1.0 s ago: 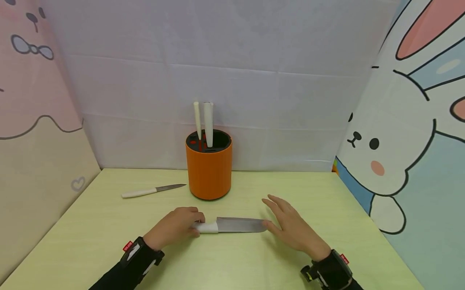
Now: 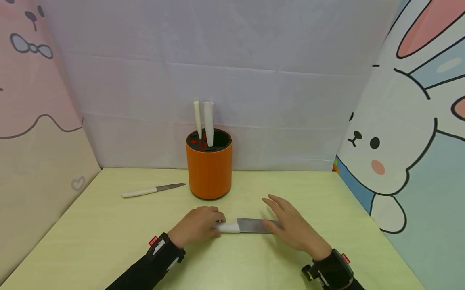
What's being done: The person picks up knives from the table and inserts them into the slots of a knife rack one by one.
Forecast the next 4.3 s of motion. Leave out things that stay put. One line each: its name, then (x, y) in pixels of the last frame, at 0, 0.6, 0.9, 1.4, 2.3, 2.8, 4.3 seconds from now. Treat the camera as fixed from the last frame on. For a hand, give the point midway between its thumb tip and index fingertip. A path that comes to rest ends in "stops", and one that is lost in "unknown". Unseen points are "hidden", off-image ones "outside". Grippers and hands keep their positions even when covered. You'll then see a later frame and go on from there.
large white-handled kitchen knife: (243, 226) (241, 225) (241, 225) (240, 227) (241, 224) (241, 217) (243, 192)
left hand: (221, 230) (212, 216) (204, 210) (198, 206) (195, 199) stops
right hand: (263, 210) (240, 220) (226, 223) (221, 229) (223, 226) (224, 216) (242, 180)

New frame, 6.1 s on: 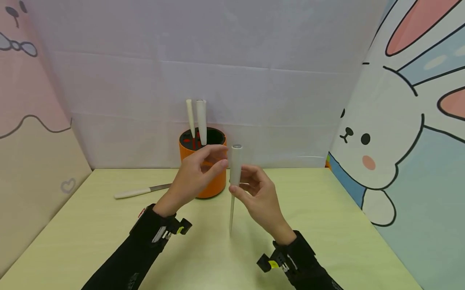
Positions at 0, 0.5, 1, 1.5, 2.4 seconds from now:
large white-handled kitchen knife: (234, 191) (234, 191) (234, 191) (229, 192) (197, 113)
left hand: (227, 157) (237, 154) (239, 160) (232, 151) (198, 73)

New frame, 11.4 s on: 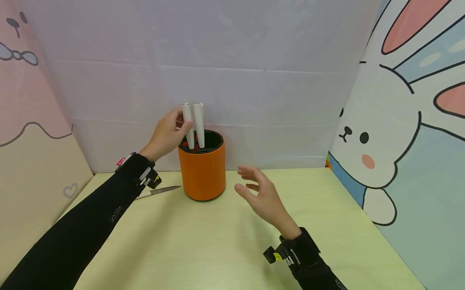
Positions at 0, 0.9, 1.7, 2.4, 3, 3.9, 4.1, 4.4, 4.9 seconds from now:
small white-handled paring knife: (149, 193) (149, 193) (148, 193) (145, 199) (157, 214) (206, 220) (213, 221) (226, 222) (232, 225)
left hand: (190, 120) (153, 175) (134, 199) (130, 206) (142, 219) (190, 223) (198, 225) (210, 224) (217, 225)
right hand: (236, 177) (252, 191) unknown

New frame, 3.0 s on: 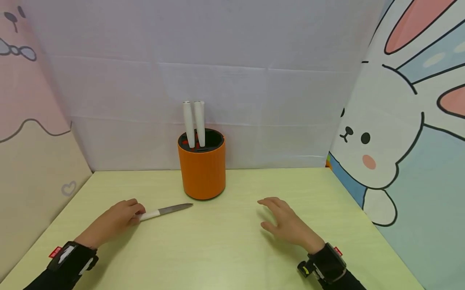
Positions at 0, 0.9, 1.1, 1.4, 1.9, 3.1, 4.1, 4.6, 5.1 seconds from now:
small white-handled paring knife: (157, 213) (206, 220) (213, 221) (226, 222) (232, 224) (229, 223) (230, 220) (230, 203) (226, 195)
left hand: (141, 217) (189, 223) (198, 224) (210, 224) (217, 225) (198, 200) (190, 192) (190, 192) (194, 192)

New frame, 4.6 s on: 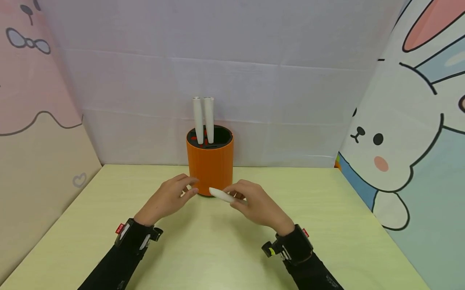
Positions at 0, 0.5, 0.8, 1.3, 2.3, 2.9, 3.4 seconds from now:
small white-handled paring knife: (238, 201) (235, 193) (232, 193) (228, 197) (224, 199) (203, 156) (184, 85)
left hand: (198, 188) (202, 189) (202, 189) (212, 186) (223, 179) (200, 133) (180, 54)
right hand: (225, 200) (228, 184) (229, 181) (225, 183) stops

